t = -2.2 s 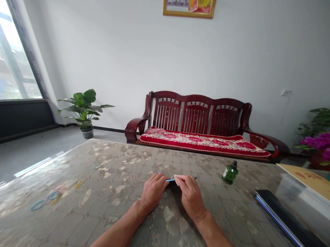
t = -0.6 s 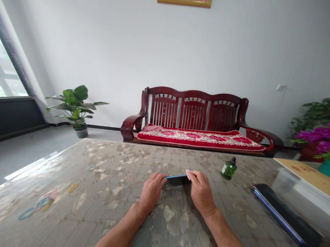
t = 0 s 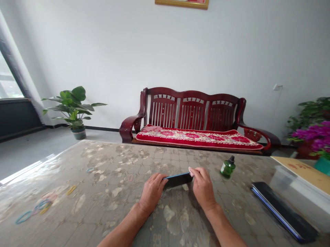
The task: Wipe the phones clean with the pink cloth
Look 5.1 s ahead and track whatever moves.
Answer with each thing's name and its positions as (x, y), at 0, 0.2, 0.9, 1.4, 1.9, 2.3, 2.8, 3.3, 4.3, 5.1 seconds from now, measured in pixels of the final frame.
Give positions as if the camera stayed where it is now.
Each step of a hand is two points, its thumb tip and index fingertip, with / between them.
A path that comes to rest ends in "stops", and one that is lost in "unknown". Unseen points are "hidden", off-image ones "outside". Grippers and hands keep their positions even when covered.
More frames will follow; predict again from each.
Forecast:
black smartphone with blue edges: (176, 180) (177, 181) (186, 179) (185, 174) (173, 178) (171, 179) (171, 182) (175, 193) (175, 199) (175, 199)
small pink cloth: (191, 172) (193, 172) (194, 173) (195, 172) (183, 171) (183, 172) (185, 173) (181, 180) (174, 189) (177, 184)
left hand: (166, 178)/(168, 180) (166, 178)/(167, 179) (183, 173)/(182, 177) (182, 169)/(182, 171) (167, 176)/(169, 176) (164, 175)/(165, 175) (165, 167)/(165, 171) (172, 173)/(168, 179) (165, 200)/(171, 197) (168, 221)/(172, 204)
right hand: (196, 175)/(189, 169) (197, 173)/(191, 168) (194, 171)/(191, 169) (196, 172)/(191, 170) (187, 177)/(181, 169) (187, 176)/(182, 168) (186, 175)/(182, 170) (183, 180)/(180, 176) (178, 190)/(171, 188) (181, 185)/(173, 186)

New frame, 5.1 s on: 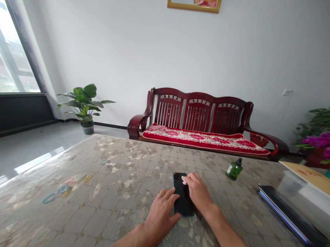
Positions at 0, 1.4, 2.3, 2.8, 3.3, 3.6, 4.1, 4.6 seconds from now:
left hand: (175, 215)/(179, 199) (177, 215)/(181, 205) (178, 214)/(181, 204) (179, 214)/(183, 204) (179, 213)/(183, 203) (180, 214)/(182, 203) (184, 217)/(184, 203) (183, 221)/(185, 201)

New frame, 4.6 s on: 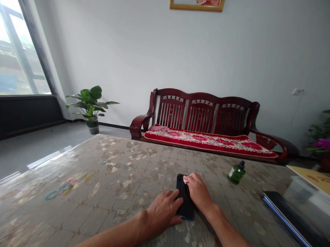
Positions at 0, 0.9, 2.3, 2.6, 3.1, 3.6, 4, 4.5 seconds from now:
small pink cloth: (186, 180) (184, 177) (183, 177) (180, 179) (181, 178) (181, 182) stops
right hand: (190, 182)/(183, 182) (186, 178)/(182, 179) (186, 178)/(181, 180) (183, 181)/(177, 183) (183, 178)/(178, 180) (184, 181)/(180, 185) stops

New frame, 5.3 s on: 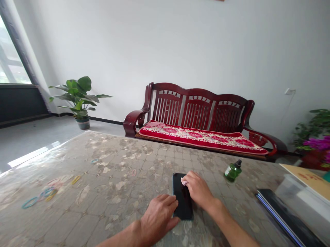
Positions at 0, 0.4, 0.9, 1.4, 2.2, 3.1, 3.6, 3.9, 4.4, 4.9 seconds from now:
small pink cloth: (184, 181) (186, 191) (183, 183) (177, 179) (177, 186) (183, 175) (184, 176) (187, 193) (187, 192) (190, 189)
left hand: (178, 220)/(178, 211) (178, 219)/(177, 212) (179, 219)/(177, 212) (179, 220)/(176, 215) (179, 220)/(175, 216) (177, 219)/(176, 215) (177, 219)/(177, 214) (177, 222)/(177, 211) (164, 194)/(185, 180) (170, 196)/(176, 178)
right hand: (188, 181)/(183, 185) (190, 191)/(185, 195) (185, 183)/(182, 188) (179, 179)/(177, 185) (179, 185)/(176, 190) (185, 175)/(182, 179) (185, 177)/(182, 181) (189, 194)/(185, 198) (189, 192)/(186, 196) (191, 190)/(187, 194)

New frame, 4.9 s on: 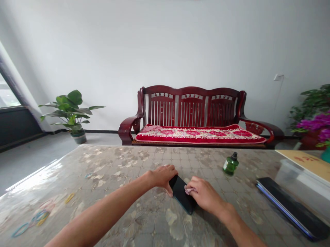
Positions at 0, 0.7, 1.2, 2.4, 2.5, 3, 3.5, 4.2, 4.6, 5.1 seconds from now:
black smartphone with blue edges: (182, 193) (181, 186) stops
small pink cloth: (189, 189) (196, 180) (195, 178) (189, 177) (182, 178) (190, 179) (192, 181) (183, 190) (186, 191) (196, 188)
left hand: (170, 199)/(175, 180) (172, 198)/(173, 192) stops
right hand: (190, 190)/(186, 195) (199, 181)/(196, 185) (198, 177)/(194, 181) (191, 176)/(189, 181) (185, 177)/(182, 182) (192, 178)/(189, 182) (194, 181)/(190, 184) (188, 191)/(182, 194) (193, 190)/(187, 195) (203, 189)/(197, 192)

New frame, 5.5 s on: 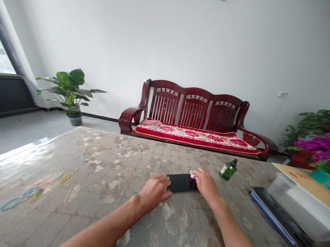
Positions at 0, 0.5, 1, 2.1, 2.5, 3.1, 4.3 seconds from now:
small pink cloth: (193, 175) (195, 180) (192, 177) (191, 181) (185, 184) (190, 187) (192, 179)
right hand: (196, 175)/(190, 176) (198, 182)/(194, 184) (196, 176)/(191, 179) (196, 180)/(192, 184) (191, 186)/(185, 188) (194, 188)/(189, 188) (193, 175)/(189, 178)

